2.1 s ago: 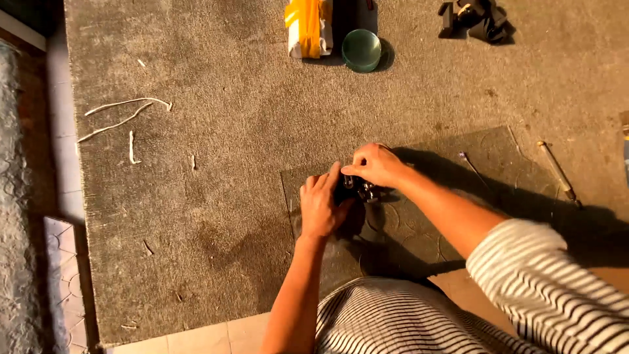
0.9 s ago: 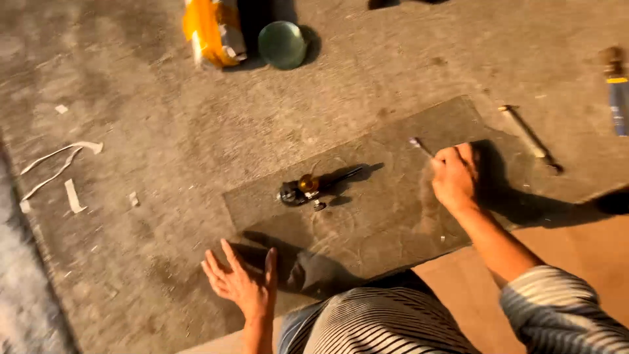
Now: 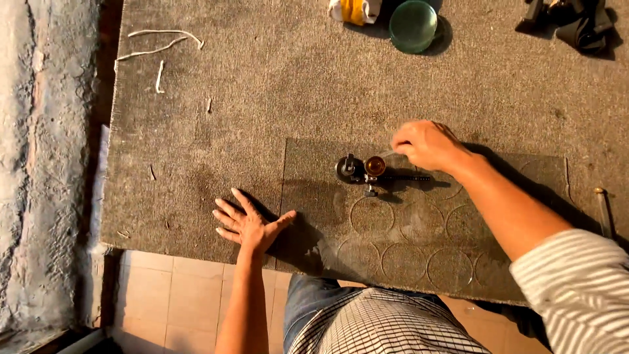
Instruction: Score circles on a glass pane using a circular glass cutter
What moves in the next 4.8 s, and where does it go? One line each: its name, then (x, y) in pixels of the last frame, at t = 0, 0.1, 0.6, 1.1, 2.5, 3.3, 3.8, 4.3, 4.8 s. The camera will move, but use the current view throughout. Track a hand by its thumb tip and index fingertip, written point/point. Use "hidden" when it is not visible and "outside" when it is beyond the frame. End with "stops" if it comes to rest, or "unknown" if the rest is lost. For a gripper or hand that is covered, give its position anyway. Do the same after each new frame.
black circle glass cutter with amber knob: (370, 172) (370, 172) (370, 172) (370, 172) (370, 172) (365, 170) (350, 186) (313, 168) (301, 194)
thin oil swab with purple-white tip: (395, 152) (397, 153) (375, 209) (355, 199) (428, 136) (456, 171) stops
left hand: (297, 211)/(232, 189) (298, 213)/(231, 188) (287, 214)/(229, 187) (204, 163)/(159, 153) (205, 164)/(167, 149) (285, 172)/(240, 121) (283, 172)/(234, 125) (202, 177)/(160, 161) (215, 179)/(165, 158)
right hand: (396, 144)/(397, 151) (407, 146)/(406, 152) (393, 230)/(393, 231) (377, 224)/(368, 222) (446, 146)/(444, 147) (402, 173)/(403, 171) (352, 209)/(355, 231) (310, 193)/(323, 204) (313, 197)/(296, 169)

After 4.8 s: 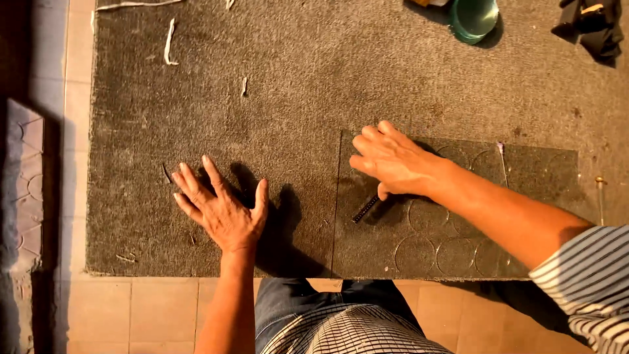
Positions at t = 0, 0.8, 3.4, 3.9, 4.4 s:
black circle glass cutter with amber knob: (376, 197) (429, 150) (440, 88) (433, 96) (433, 96)
pen-style glass cutter with brass end: (602, 204) (602, 204) outside (424, 183) (463, 185)
left hand: (265, 183)/(204, 158) (267, 181)/(207, 158) (430, 109)/(418, 83) (296, 171)/(248, 151) (304, 172)/(263, 150)
right hand: (384, 199)/(365, 168) (436, 134)/(470, 116) (600, 208)/(608, 206) (425, 205)/(426, 203) (468, 209)/(470, 205)

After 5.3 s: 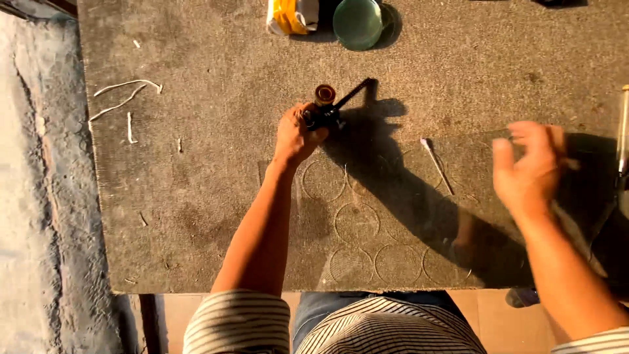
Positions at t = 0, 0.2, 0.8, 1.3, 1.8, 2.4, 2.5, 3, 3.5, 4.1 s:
black circle glass cutter with amber knob: (327, 110) (325, 154) (335, 235) (331, 242) (332, 235) (332, 222) (315, 212) (294, 188) (297, 196) (303, 201)
left hand: (322, 131)/(315, 124) (319, 179)/(317, 166) (312, 248)/(312, 228) (311, 252)/(306, 220) (318, 251)/(298, 213) (316, 237)/(300, 208) (304, 222)/(287, 194) (283, 210)/(248, 174) (288, 204)/(270, 172) (280, 197)/(263, 171)
right hand: (504, 142)/(513, 128) (407, 163)/(419, 143) (378, 227)/(374, 230) (375, 245)/(372, 249) (381, 233)/(383, 227) (378, 218)/(373, 215) (364, 204)/(359, 203) (343, 183)/(340, 181) (346, 207)/(345, 203) (361, 209)/(362, 204)

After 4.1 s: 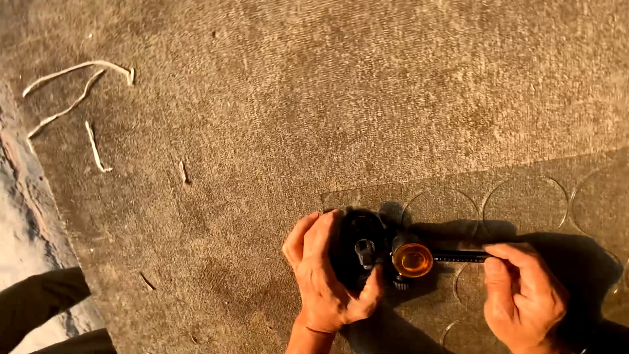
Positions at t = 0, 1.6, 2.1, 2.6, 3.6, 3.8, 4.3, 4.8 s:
black circle glass cutter with amber knob: (403, 256) (398, 262) (394, 265) (391, 267) (388, 231) (391, 232) (405, 215) (411, 220)
left hand: (379, 270)/(335, 216) (371, 256)/(359, 217) unknown
right hand: (494, 258)/(492, 247) (481, 248)/(492, 242) unknown

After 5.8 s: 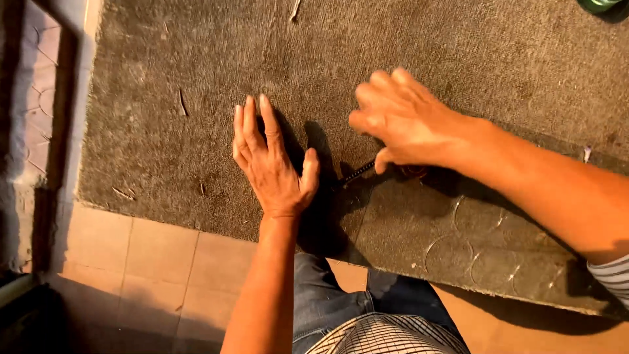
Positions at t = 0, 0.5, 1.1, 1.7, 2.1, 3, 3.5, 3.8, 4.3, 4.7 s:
black circle glass cutter with amber knob: (383, 166) (437, 116) (460, 149) (456, 160) (450, 160) (412, 169) (420, 164) (350, 150) (302, 142) (305, 138)
pen-style glass cutter with brass end: hidden hidden hidden outside outside outside outside outside (474, 184) (472, 178)
left hand: (313, 149)/(264, 103) (316, 150)/(265, 102) (319, 155)/(273, 98) (320, 156)/(275, 98) (323, 158)/(277, 102) (409, 162)/(415, 126) (413, 177)/(407, 163) (359, 168)/(362, 164) (303, 159)/(294, 163) (295, 166)/(291, 166)
right hand: (380, 167)/(377, 131) (435, 94)/(482, 44) (483, 160)/(520, 139) (460, 179)/(501, 164) (452, 177)/(495, 166) (397, 141)/(410, 131) outside outside (466, 201)/(465, 194) (467, 197)/(467, 195)

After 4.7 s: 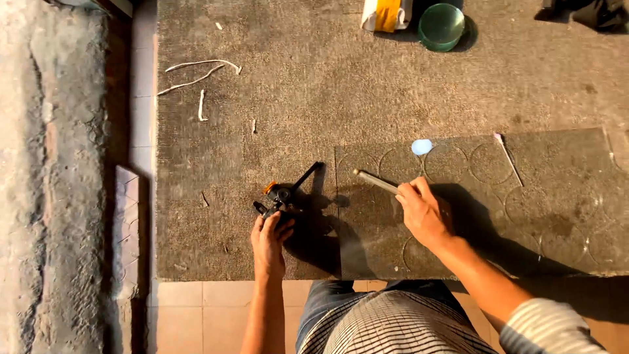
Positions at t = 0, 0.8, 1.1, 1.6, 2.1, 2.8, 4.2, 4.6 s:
black circle glass cutter with amber knob: (283, 196) (358, 211) (422, 250) (414, 236) (408, 227) stops
pen-style glass cutter with brass end: (385, 185) (532, 114) stops
left hand: (279, 215)/(279, 217) (357, 235)/(347, 227) (426, 273)/(419, 251) (398, 250)/(398, 212) (396, 237)/(382, 198) (401, 233)/(385, 197) (396, 236)/(386, 196) (386, 230)/(392, 201)
right hand: (403, 199)/(404, 198) (484, 145)/(484, 136) (452, 222)/(443, 217) (459, 241)/(455, 248) (453, 234)/(448, 239) (457, 229)/(456, 226) stops

